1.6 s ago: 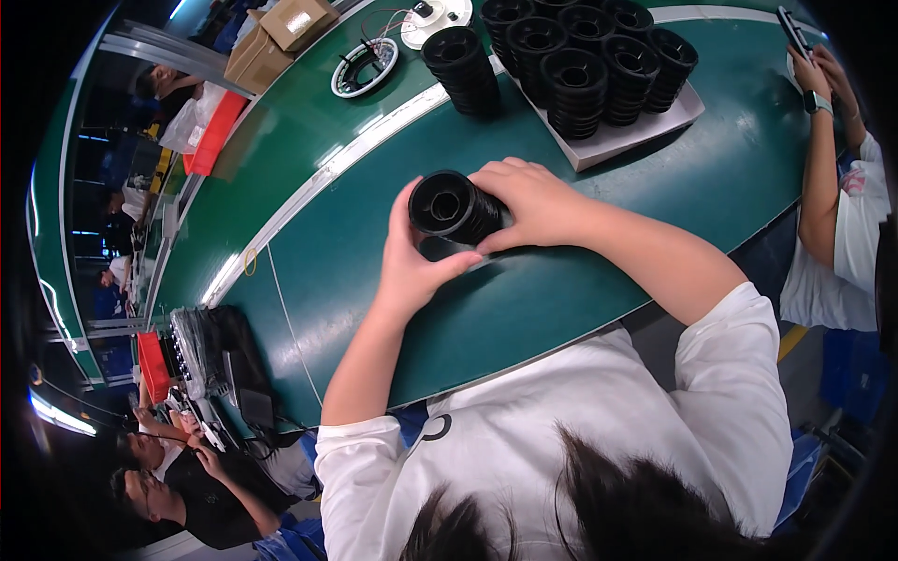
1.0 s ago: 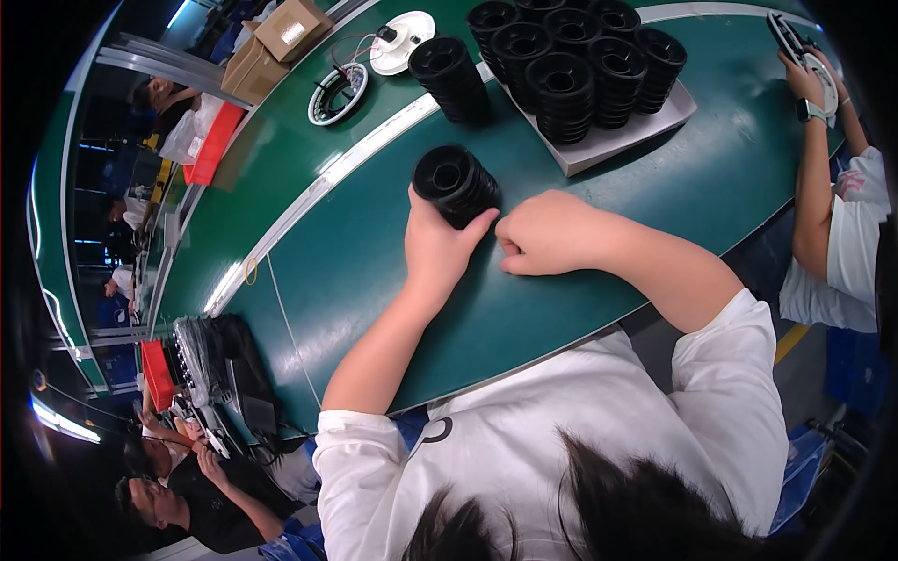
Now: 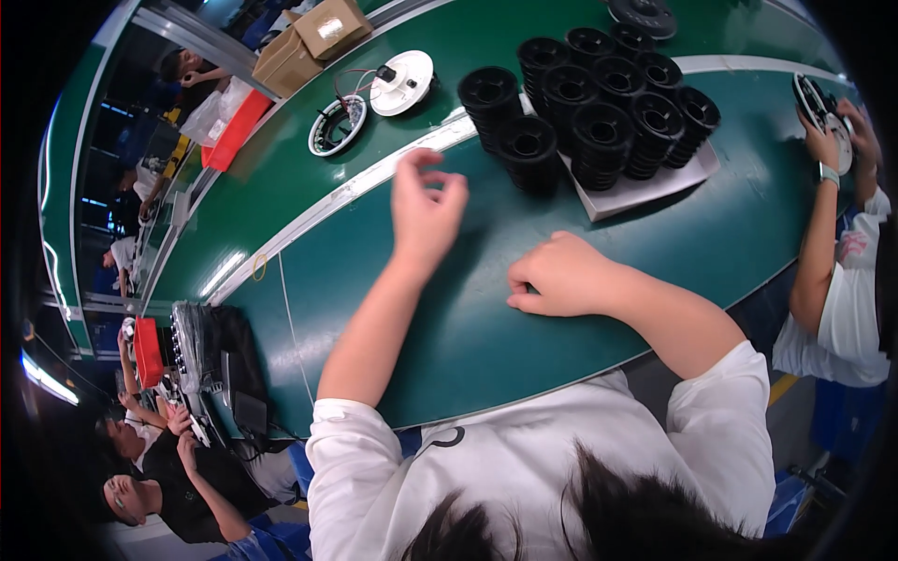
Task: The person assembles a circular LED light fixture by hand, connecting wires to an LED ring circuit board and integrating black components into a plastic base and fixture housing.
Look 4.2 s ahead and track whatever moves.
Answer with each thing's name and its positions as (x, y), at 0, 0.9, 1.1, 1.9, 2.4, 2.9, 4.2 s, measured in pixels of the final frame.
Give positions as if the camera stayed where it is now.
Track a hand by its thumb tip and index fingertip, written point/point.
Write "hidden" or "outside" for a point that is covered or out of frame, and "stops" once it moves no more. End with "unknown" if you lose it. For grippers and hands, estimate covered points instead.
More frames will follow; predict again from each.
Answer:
round housing with LED ring: (337, 125) (253, 109) (217, 160) (258, 286) (229, 289) (214, 314) (245, 308)
white round base with motor and wires: (401, 83) (355, 128) (335, 241) (407, 352) (393, 357) (397, 341) (378, 360)
left hand: (458, 176)/(429, 153) (205, 115)/(206, 105) (165, 145)/(168, 129) (316, 315)/(308, 280) (309, 288)/(283, 273) (279, 316)/(258, 300) (331, 304)/(295, 292)
right hand: (520, 304)/(532, 296) (520, 298)/(526, 290) (457, 282)/(450, 258) (349, 218)/(350, 196) (350, 346)/(327, 300) (371, 296)/(378, 306) (492, 326)/(465, 287)

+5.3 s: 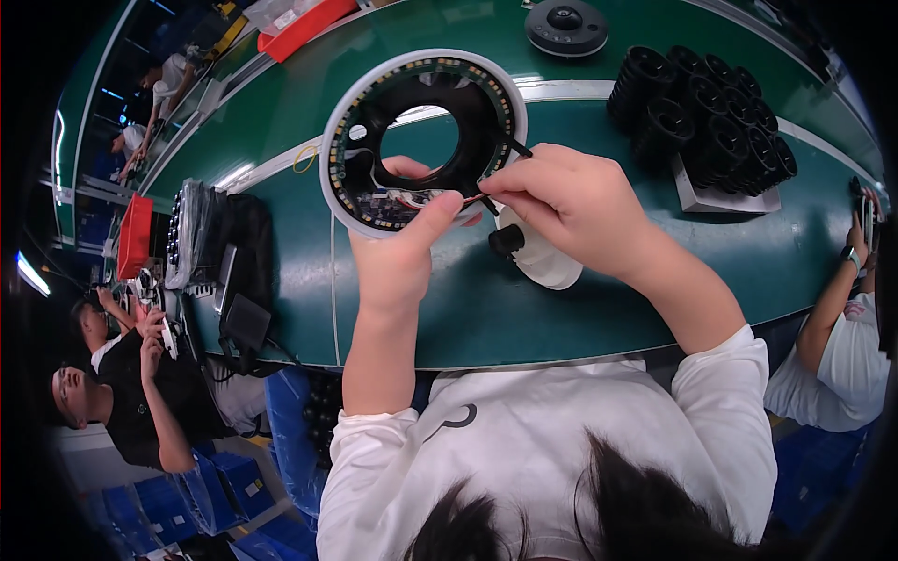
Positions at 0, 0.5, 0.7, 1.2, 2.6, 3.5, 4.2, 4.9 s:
round housing with LED ring: (424, 143) (451, 141) (447, 137) (445, 139) (475, 149) (484, 210) (515, 246) (475, 254)
white round base with motor and wires: (540, 252) (545, 265) (541, 252) (545, 209) (567, 241) (625, 215) (594, 255) (556, 262)
single black plastic ring: hidden hidden hidden (672, 84) (471, 147) (483, 206) (521, 246) (528, 246)
left hand: (461, 200)/(425, 169) (479, 194)/(445, 151) (475, 189)/(437, 149) (475, 193)/(435, 152) (504, 203)/(477, 158) (519, 287)/(475, 227) (560, 302)/(538, 255) (556, 296)/(538, 254)
right hand: (513, 202)/(503, 188) (531, 208)/(537, 206) (541, 197)/(530, 189) (662, 80)/(664, 69) (532, 170)/(507, 163) (610, 256)/(576, 236) (633, 279)/(649, 291) (604, 277)/(635, 235)

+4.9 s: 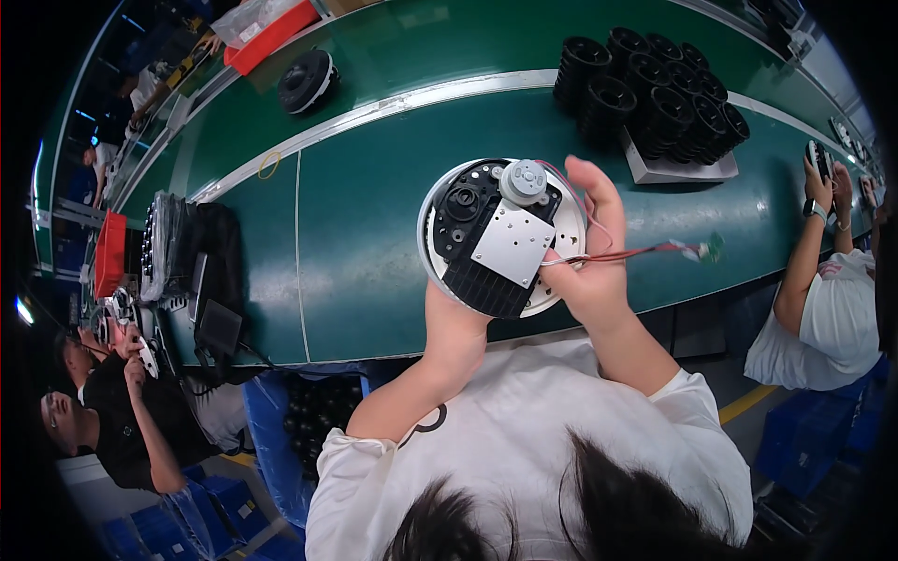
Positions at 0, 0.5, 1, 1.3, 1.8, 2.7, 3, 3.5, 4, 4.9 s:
round housing with LED ring: (428, 238) (468, 227) (446, 240) (466, 236) (471, 239) (498, 169) (558, 156) (566, 183) (549, 161) (484, 175)
white round base with motor and wires: (507, 237) (558, 239) (526, 239) (541, 238) (545, 240) (506, 253) (528, 251) (541, 265) (525, 254) (501, 262)
left hand: (511, 272)/(491, 234) (536, 280)/(482, 228) (540, 290)/(469, 224) (534, 321)/(483, 220) (536, 328)/(485, 228) (451, 272)/(463, 227) (432, 271)/(480, 250) (473, 274)/(493, 244) (454, 275)/(472, 235) (424, 273)/(464, 227)
right hand: (555, 246)/(582, 202) (580, 290)/(609, 187) (556, 274)/(589, 164) (586, 251)/(585, 165) (574, 256)/(597, 160) (601, 271)/(566, 175) (557, 253)/(511, 213) (584, 220)/(530, 208) (564, 232)/(523, 209) (573, 255)/(543, 202)

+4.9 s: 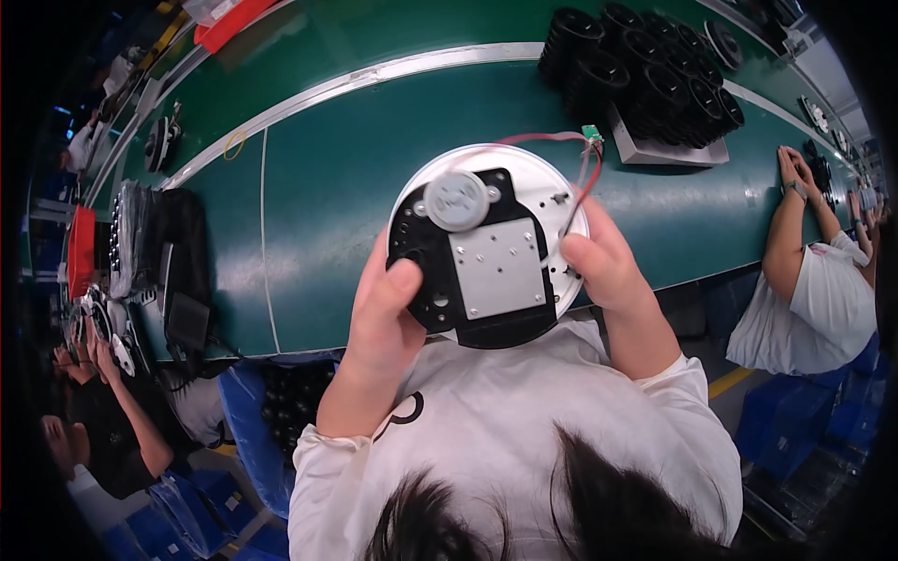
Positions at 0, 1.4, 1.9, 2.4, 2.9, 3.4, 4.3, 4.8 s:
round housing with LED ring: (470, 150) outside outside stops
white round base with motor and wires: (485, 245) outside outside stops
yellow rubber band: (234, 144) (234, 144) (234, 144) (234, 144) (237, 142) (239, 138) (231, 152) (252, 138)
left hand: (402, 259)/(444, 206) (319, 76)/(302, 45) (291, 122)/(262, 110) (282, 150)/(251, 153) (281, 152)/(256, 154) (283, 148)/(244, 146) (297, 140)/(250, 138) (307, 141)/(264, 139)
right hand: (564, 239)/(530, 181) (469, 236)/(451, 234) (483, 240)/(467, 242) (480, 243)/(467, 244) (484, 245)/(469, 248) stops

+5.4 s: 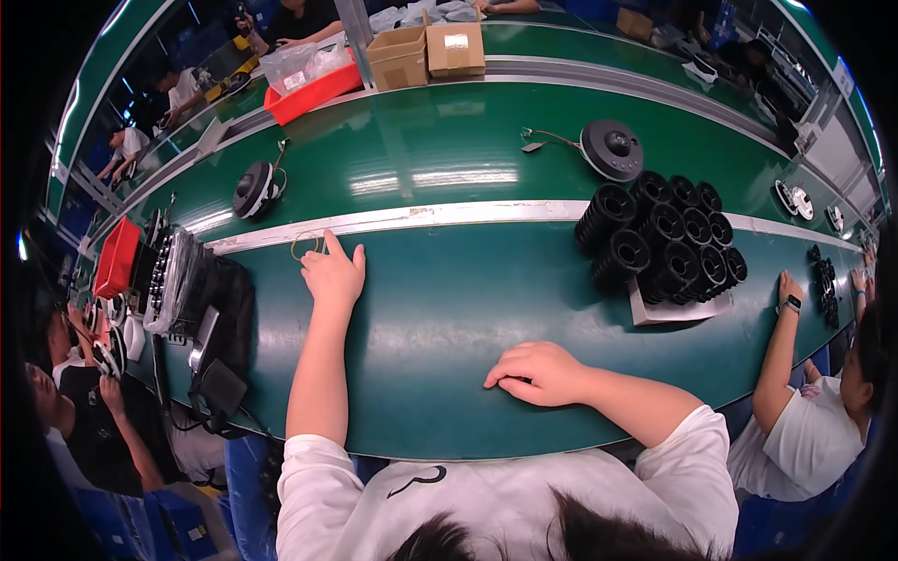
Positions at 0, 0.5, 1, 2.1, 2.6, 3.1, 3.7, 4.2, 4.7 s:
yellow rubber band: (306, 245) (307, 233) (309, 243) (313, 247) (311, 249) (308, 242) (307, 240) (291, 237) (274, 249)
left hand: (361, 251)/(324, 233) (360, 246)/(328, 228) (365, 248)/(331, 229) (369, 255)/(333, 237) (373, 254)/(333, 235) (366, 247)/(327, 230) (356, 243)/(319, 233) (330, 242)/(293, 237) (300, 249)/(266, 257)

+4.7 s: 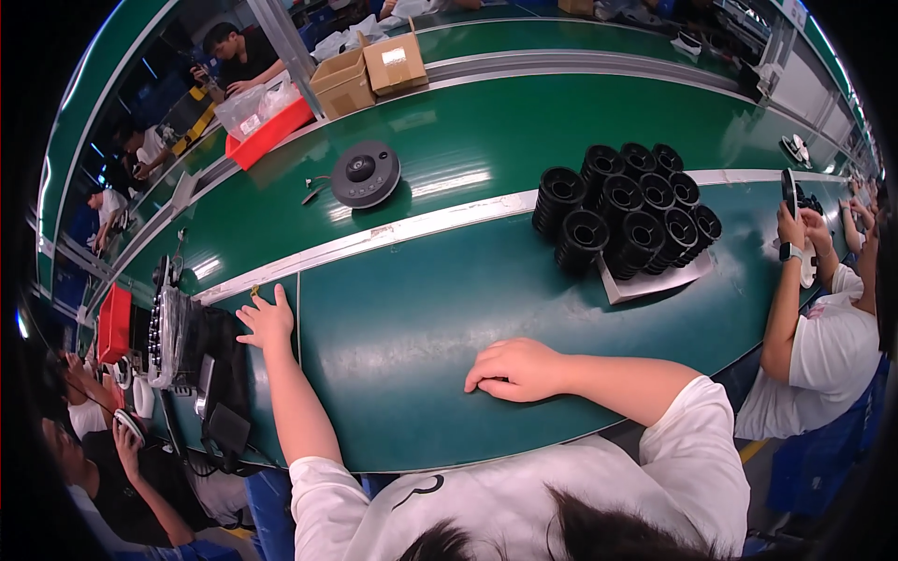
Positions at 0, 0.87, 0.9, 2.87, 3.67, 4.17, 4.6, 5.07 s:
yellow rubber band: (255, 292) (259, 286) (258, 284) (263, 273) (263, 272) hidden hidden hidden
left hand: (280, 287)/(252, 300) (277, 279)/(243, 296) (277, 278)/(243, 296) (292, 273)/(261, 275) (292, 275)/(266, 270) (297, 274)/(273, 266) (292, 272)/(256, 282) (287, 282)/(257, 302)

